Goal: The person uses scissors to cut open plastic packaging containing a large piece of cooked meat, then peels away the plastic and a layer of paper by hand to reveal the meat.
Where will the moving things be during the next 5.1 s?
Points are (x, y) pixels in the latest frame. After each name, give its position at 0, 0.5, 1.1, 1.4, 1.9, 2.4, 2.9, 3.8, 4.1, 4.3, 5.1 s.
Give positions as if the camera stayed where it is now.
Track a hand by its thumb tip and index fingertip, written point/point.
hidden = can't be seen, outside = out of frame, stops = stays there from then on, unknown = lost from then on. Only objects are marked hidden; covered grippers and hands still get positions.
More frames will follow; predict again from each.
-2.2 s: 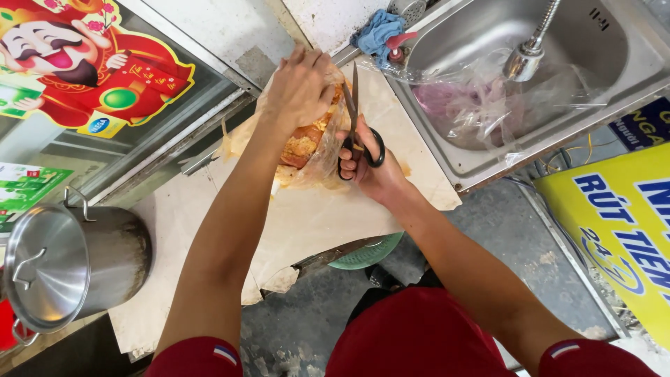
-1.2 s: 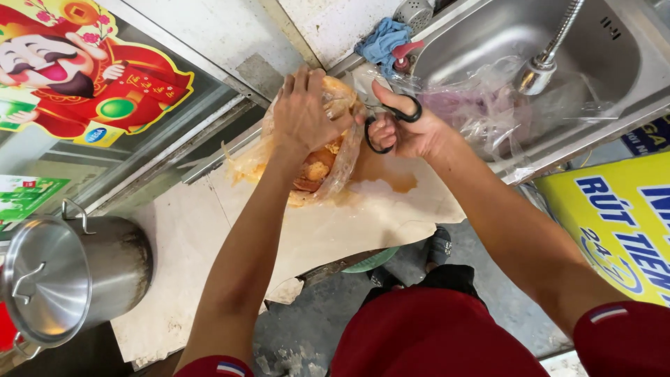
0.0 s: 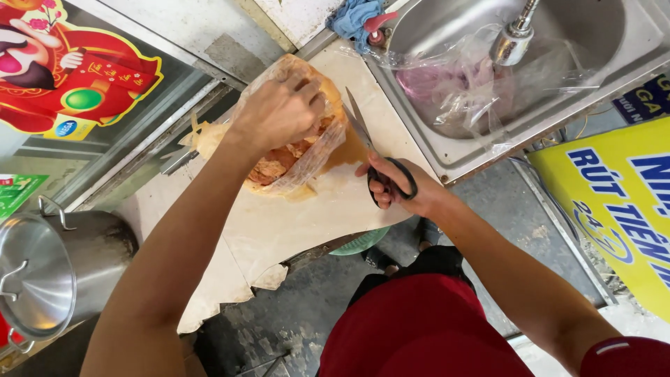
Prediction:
black-handled scissors: (375, 157) (377, 170) (345, 166) (332, 168) (289, 174) (294, 148) (330, 175) (378, 164) (378, 173) stops
large marinated meat stack: (293, 134) (293, 133) (290, 132) (287, 130) (291, 133) (291, 133) (291, 133) (291, 133) (287, 132) (275, 136) (287, 135)
orange-stained plastic bag: (309, 152) (304, 150) (296, 155) (290, 155) (266, 139) (241, 151) (273, 146) (295, 142) (267, 151) (252, 121) (238, 125)
left hand: (316, 130)/(310, 98) (302, 111)/(302, 104) (298, 101)/(295, 100) (301, 104)/(299, 102) (306, 109)/(291, 111) (305, 105)/(289, 106) (297, 75)/(288, 84) (306, 84)/(304, 71) (308, 98)/(301, 79) (311, 146)/(294, 122) (330, 152)/(317, 143)
right hand: (374, 153)/(360, 179) (375, 174)/(366, 191) (355, 166)/(337, 183) (342, 168)/(319, 182) (298, 163)/(282, 181) (323, 123)/(297, 134) (343, 163)/(334, 179) (379, 174)/(392, 150) (319, 99)/(304, 49) (311, 95)/(282, 59) (305, 72)/(275, 69)

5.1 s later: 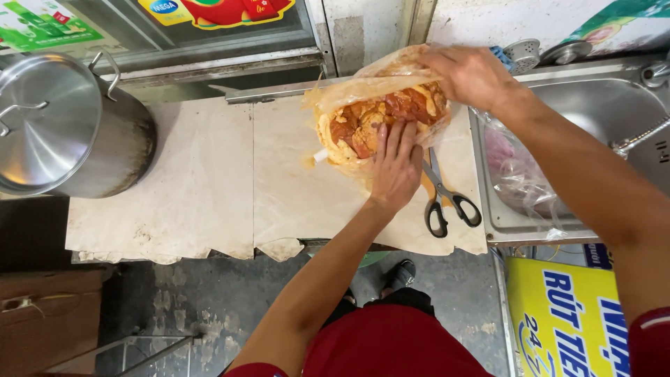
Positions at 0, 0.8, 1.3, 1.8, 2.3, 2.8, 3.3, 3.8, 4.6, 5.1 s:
large marinated meat stack: (379, 119) (349, 124) (369, 128) (368, 146) (372, 145) (383, 147) (390, 142) (383, 143) (392, 135) (393, 143)
orange-stained plastic bag: (377, 84) (383, 86) (437, 109) (421, 124) (421, 124) (439, 153) (450, 148) (436, 141) (448, 118) (448, 118)
left hand: (420, 155)/(416, 141) (406, 166)/(406, 133) (398, 193)/(410, 170) (351, 159)/(336, 139) (354, 184)/(317, 159) (357, 193)/(348, 169) (355, 207)/(354, 178) (316, 156)/(299, 131) (324, 103)/(320, 89) (347, 65)/(342, 70)
right hand: (438, 77)/(418, 59) (424, 96)/(412, 97) (461, 128)/(473, 137) (444, 107)/(457, 68) (408, 159)/(411, 130) (390, 206)/(425, 190) (388, 208)/(430, 189) (388, 207)/(431, 187) (438, 175)/(440, 170) (410, 186)/(415, 183)

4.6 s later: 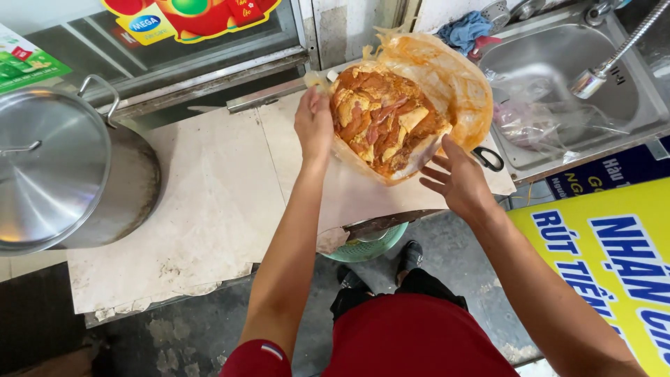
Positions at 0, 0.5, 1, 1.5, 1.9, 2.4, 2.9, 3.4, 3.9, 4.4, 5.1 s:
large marinated meat stack: (385, 118) (386, 127) (379, 128) (369, 131) (374, 123) (368, 126) (368, 125) (366, 129) (329, 171) (332, 112) (260, 118)
orange-stained plastic bag: (445, 84) (445, 84) (445, 84) (429, 73) (421, 60) (390, 92) stops
left hand: (323, 96)/(313, 84) (333, 58)/(324, 66) (336, 67)/(354, 85) (293, 103)/(306, 102) (331, 128)/(326, 119) (313, 142)/(328, 137) (316, 145)/(328, 140) (310, 173)/(327, 157) (297, 183)/(314, 162) (289, 141)/(311, 115) (193, 135)/(203, 104)
right hand: (447, 140)/(440, 140) (426, 154)/(425, 153) (436, 143)/(427, 142) (439, 106)/(439, 101) (386, 66)/(380, 74) (373, 61)/(367, 62) (389, 66)/(378, 70) (389, 77)/(383, 98) (360, 112)/(358, 110) (390, 95)/(371, 79) (313, 150)/(286, 109)

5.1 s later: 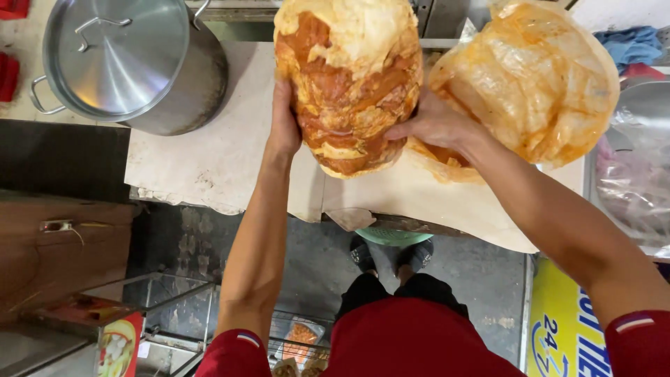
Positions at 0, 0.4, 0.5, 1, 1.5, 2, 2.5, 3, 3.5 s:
large marinated meat stack: (349, 82) (305, 67) (308, 69) (317, 66) (317, 66) (345, 69) (346, 78) (324, 76) (397, 79)
left hand: (276, 77)/(299, 47) (234, 55)/(251, 34) (241, 56)/(259, 38) (250, 53)/(274, 36) (260, 51)/(281, 33) (309, 116)/(297, 90) (299, 124)/(295, 97) (248, 64)/(258, 45) (317, 71)/(342, 69)
right hand: (386, 138)/(379, 81) (328, 127)/(355, 42) (325, 126)/(354, 41) (366, 113)/(383, 39) (356, 93)/(376, 61) (394, 27)/(383, 29) (417, 88)/(438, 48) (372, 129)/(379, 107) (451, 103)/(457, 73)

